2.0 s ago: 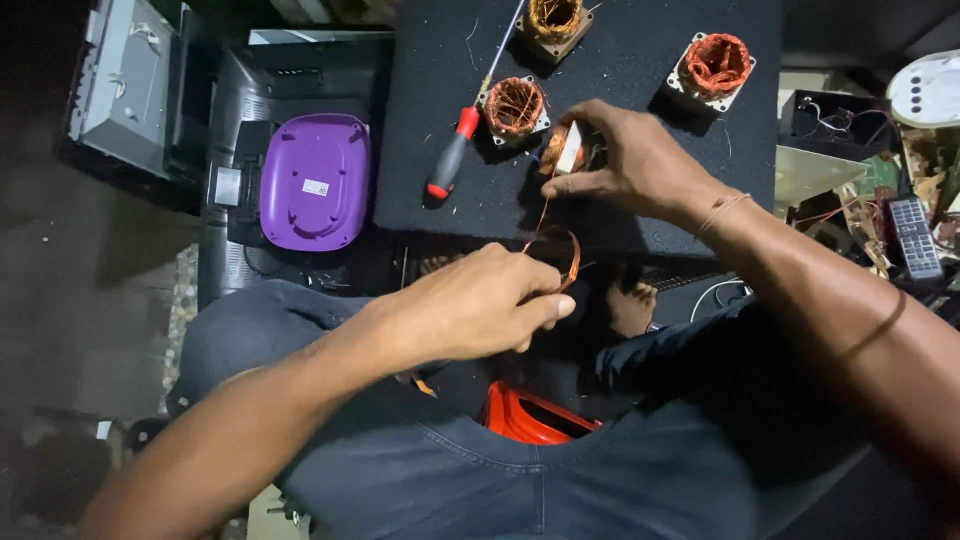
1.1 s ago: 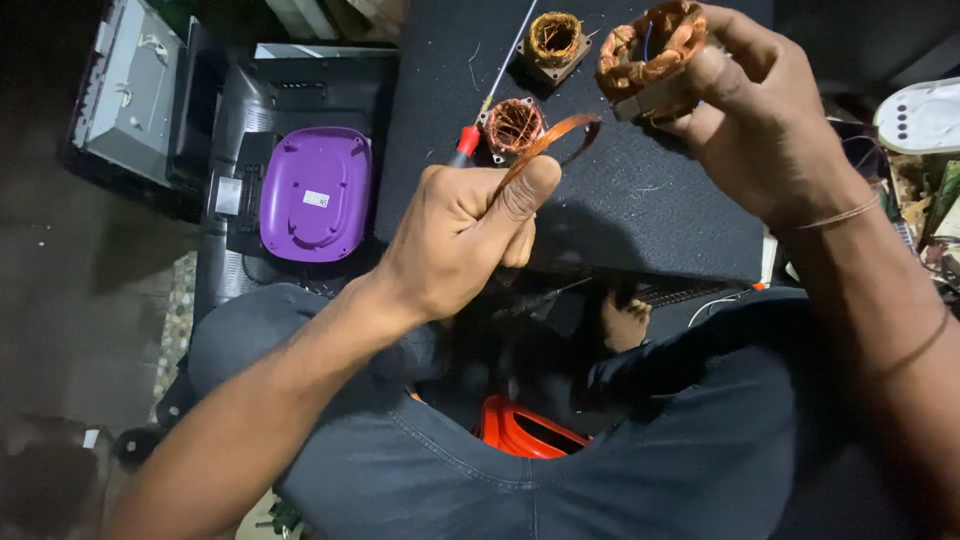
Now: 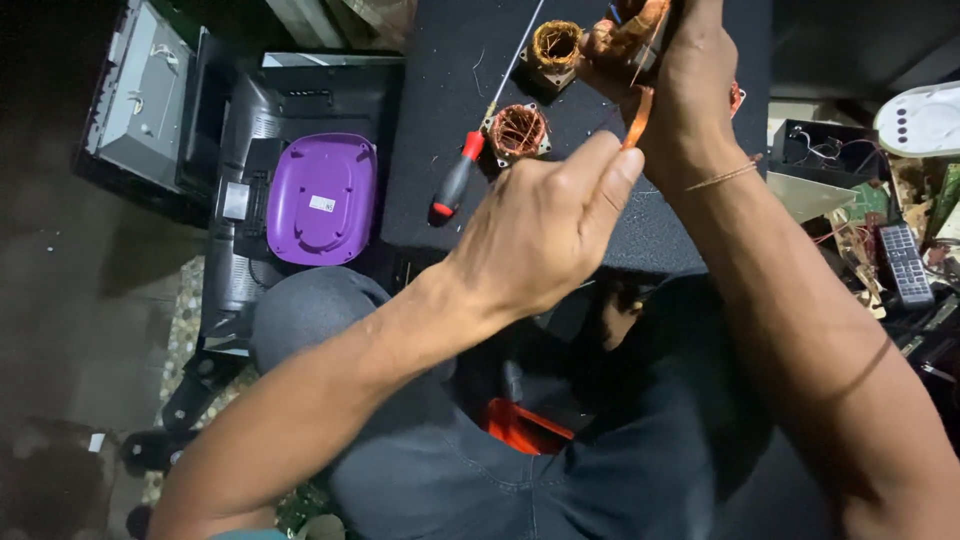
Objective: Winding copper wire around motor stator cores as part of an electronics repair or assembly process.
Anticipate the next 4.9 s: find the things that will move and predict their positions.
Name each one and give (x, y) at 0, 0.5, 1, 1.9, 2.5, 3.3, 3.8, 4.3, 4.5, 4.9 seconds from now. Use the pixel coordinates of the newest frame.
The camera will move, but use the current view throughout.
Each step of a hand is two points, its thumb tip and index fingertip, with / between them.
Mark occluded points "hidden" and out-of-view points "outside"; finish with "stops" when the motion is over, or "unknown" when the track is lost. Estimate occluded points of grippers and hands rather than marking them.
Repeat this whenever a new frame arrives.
motor stator with copper windings: (630, 36) (643, 35) (704, 24) (683, 75) (655, 105) (567, 182) (565, 169) (583, 142) (601, 126) (603, 124)
loop of bundled copper wire: (636, 123) (655, 172) (687, 174) (543, 70) (538, 79) (535, 46) (554, 119) (547, 103) (542, 110) (554, 68)
left hand: (630, 165)/(604, 196) (651, 234)/(599, 265) (692, 258)/(632, 296) (462, 7)/(448, 64) (470, 11)/(455, 56) (521, 7)/(507, 122) (598, 86)/(528, 155) (545, 104)/(508, 122) (521, 113)/(497, 124) (568, 97)/outside
right hand: outside outside/(631, 3) outside outside/(631, 64) (667, 30)/(602, 111) (552, 231)/(527, 167) (533, 204)/(538, 157) (553, 174)/(581, 109) (575, 161)/(595, 86) (557, 149)/(589, 80)

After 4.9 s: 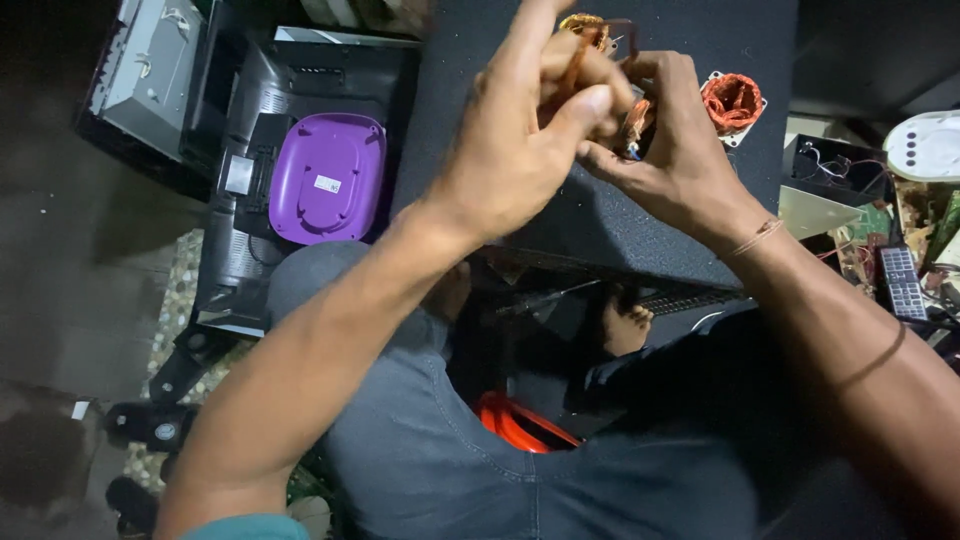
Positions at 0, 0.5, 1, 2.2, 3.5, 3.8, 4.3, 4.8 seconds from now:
motor stator with copper windings: (630, 123) (629, 119) (653, 89) (685, 72) (663, 69) (674, 61) (672, 72) (672, 63)
loop of bundled copper wire: (594, 60) (605, 67) (609, 88) (739, 94) (630, 59) (637, 74) (603, 89) (603, 93)
left hand: (604, 92)/outside (591, 59)/(621, 2) (600, 97)/(618, 51) (687, 172)/(739, 92) (596, 71)/(619, 31) (614, 83)/(632, 54) (582, 63)/(606, 43) (576, 62)/(602, 45)
right hand: (582, 145)/(620, 77) (587, 144)/(621, 78) (627, 114)/(649, 56) (645, 102)/(669, 51) (617, 77)/(659, 33) (623, 73)/(667, 26) (644, 91)/(659, 26) (666, 77)/(664, 15)

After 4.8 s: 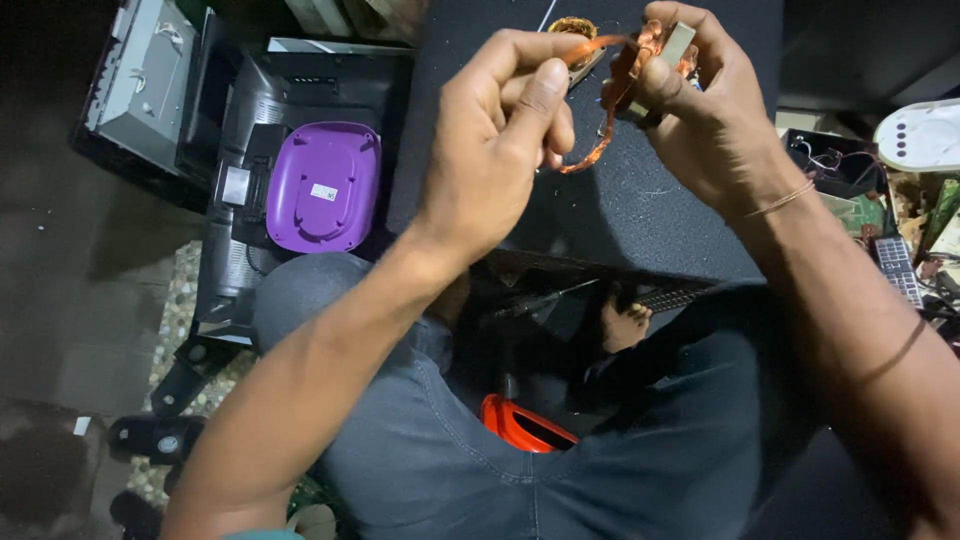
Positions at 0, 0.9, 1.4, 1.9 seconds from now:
motor stator with copper windings: (657, 66) (648, 72) (648, 75) (626, 83)
loop of bundled copper wire: (588, 99) (619, 71) (697, 116) (655, 148)
left hand: (560, 69)/(586, 52) (595, 86)/(607, 51) (660, 189)/(681, 170) (620, 106)/(634, 52)
right hand: (651, 80)/(647, 19) (680, 8)/(655, 26) (677, 13)/(631, 38) (646, 26)/(618, 58)

